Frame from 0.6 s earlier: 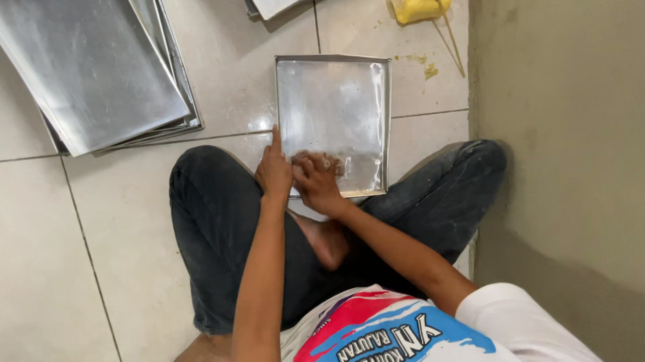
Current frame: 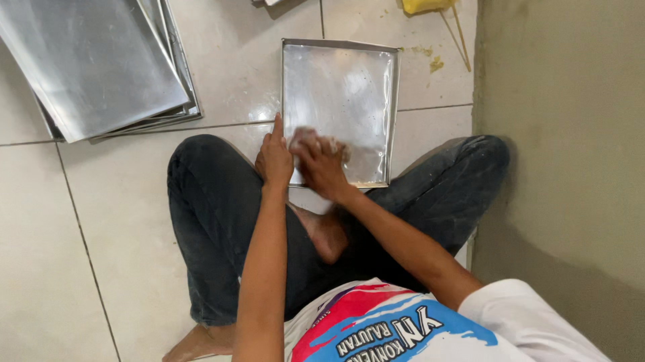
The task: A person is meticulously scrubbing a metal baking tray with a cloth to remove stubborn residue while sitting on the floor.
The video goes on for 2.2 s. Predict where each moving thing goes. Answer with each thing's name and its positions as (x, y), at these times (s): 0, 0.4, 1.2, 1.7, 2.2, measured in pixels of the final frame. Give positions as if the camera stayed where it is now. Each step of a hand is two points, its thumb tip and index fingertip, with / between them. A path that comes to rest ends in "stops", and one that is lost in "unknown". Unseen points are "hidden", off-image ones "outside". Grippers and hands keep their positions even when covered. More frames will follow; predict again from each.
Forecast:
crumpled stained cloth: (319, 146) (354, 58) (327, 63) (352, 97) (327, 160)
right hand: (300, 164)/(293, 151) (332, 65)/(337, 54) (304, 70)/(303, 59) (332, 109)/(331, 98) (304, 181)/(300, 173)

